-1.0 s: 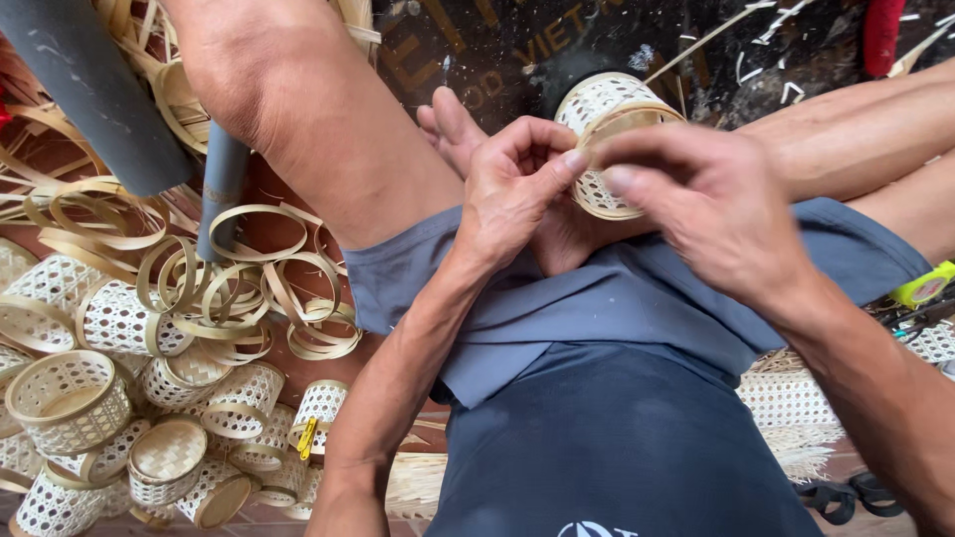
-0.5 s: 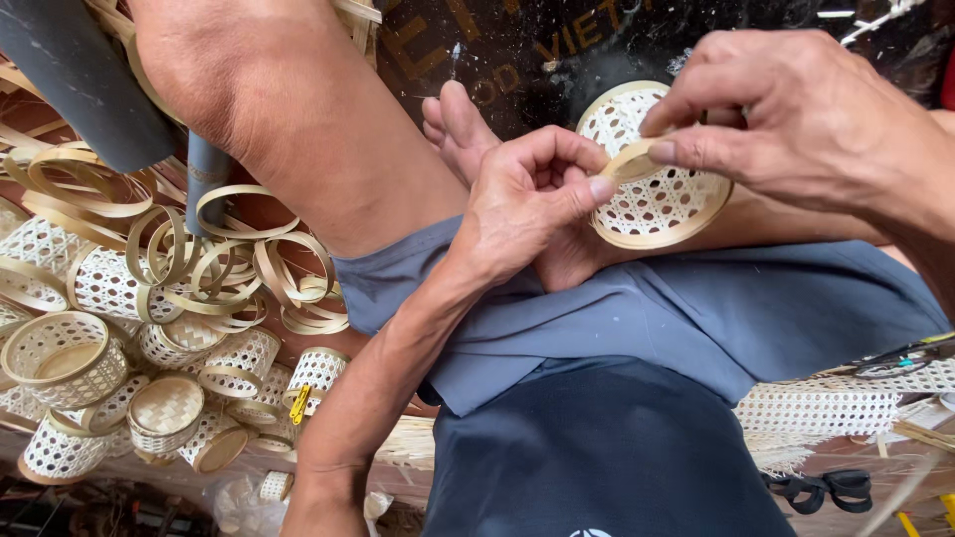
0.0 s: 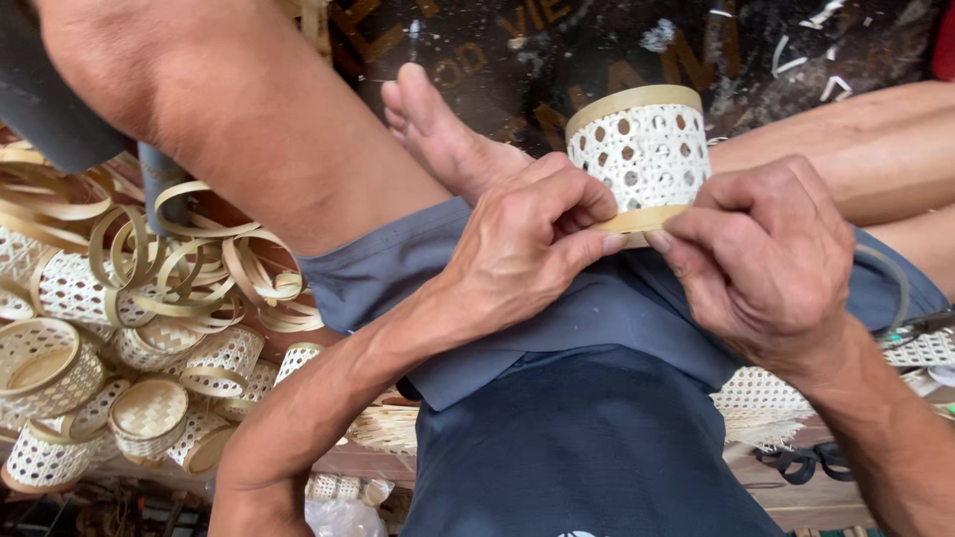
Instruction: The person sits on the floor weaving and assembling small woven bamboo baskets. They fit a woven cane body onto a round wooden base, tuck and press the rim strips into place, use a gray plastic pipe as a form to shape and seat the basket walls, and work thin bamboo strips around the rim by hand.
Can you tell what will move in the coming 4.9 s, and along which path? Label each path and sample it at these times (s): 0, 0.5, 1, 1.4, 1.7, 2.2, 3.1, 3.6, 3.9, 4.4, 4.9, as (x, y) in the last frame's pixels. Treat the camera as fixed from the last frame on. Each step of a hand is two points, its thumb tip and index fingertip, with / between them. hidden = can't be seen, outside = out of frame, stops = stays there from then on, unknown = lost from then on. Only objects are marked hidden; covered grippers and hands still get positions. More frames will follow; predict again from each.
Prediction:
small woven cane basket with bamboo rim: (639, 164) (640, 165) (633, 173) (619, 151) (606, 155) (614, 155) (587, 139) (610, 119) (619, 113) (629, 114) (629, 120)
long thin bamboo binding strip: (892, 272) (852, 306) (848, 287) (890, 255) (849, 261) (862, 270) (850, 263) (763, 105) (792, 113) (805, 103) (806, 99)
left hand: (617, 238)/(603, 209) (622, 248)/(608, 222) (611, 255)/(608, 233) (597, 201)/(580, 172) (587, 207)/(571, 180) (601, 223)/(585, 203) (577, 111)/(564, 104) (576, 108)/(559, 106) (591, 108)/(576, 106) (605, 105)/(586, 100) (605, 108)/(587, 100)
right hand: (662, 225)/(689, 216) (660, 233)/(671, 206) (641, 251)/(650, 229) (650, 182)/(659, 162) (640, 180)/(640, 160) (636, 220)/(644, 203) (611, 103)/(618, 88) (539, 195)/(553, 165) (547, 181)/(551, 170) (553, 175)/(551, 156) (552, 180)/(555, 158)

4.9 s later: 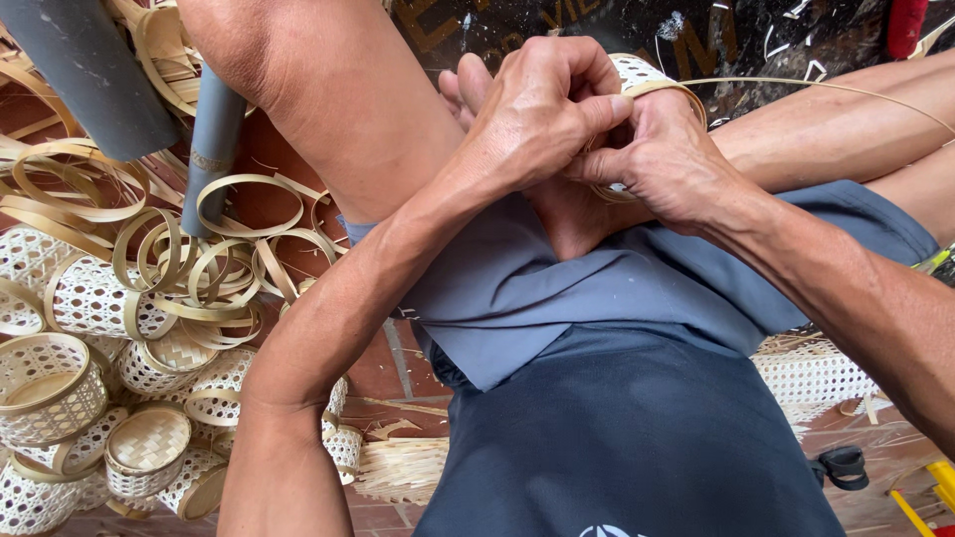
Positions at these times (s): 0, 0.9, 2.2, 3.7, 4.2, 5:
small woven cane basket with bamboo rim: (642, 110) (625, 119) (620, 132) (617, 111) (639, 113) (637, 118)
long thin bamboo binding strip: (788, 82) (663, 67) hidden (679, 78) (672, 70) hidden
left hand: (623, 100)/(605, 95) (583, 126)/(584, 90) (577, 139)/(576, 115) (592, 81)/(583, 76) (596, 115)/(594, 92) (600, 134)/(601, 110)
right hand: (573, 169)/(574, 152) (576, 189)/(579, 173) (662, 106)/(669, 94) (704, 52)/(693, 47) (700, 58)/(710, 47) (706, 105)/(713, 90)

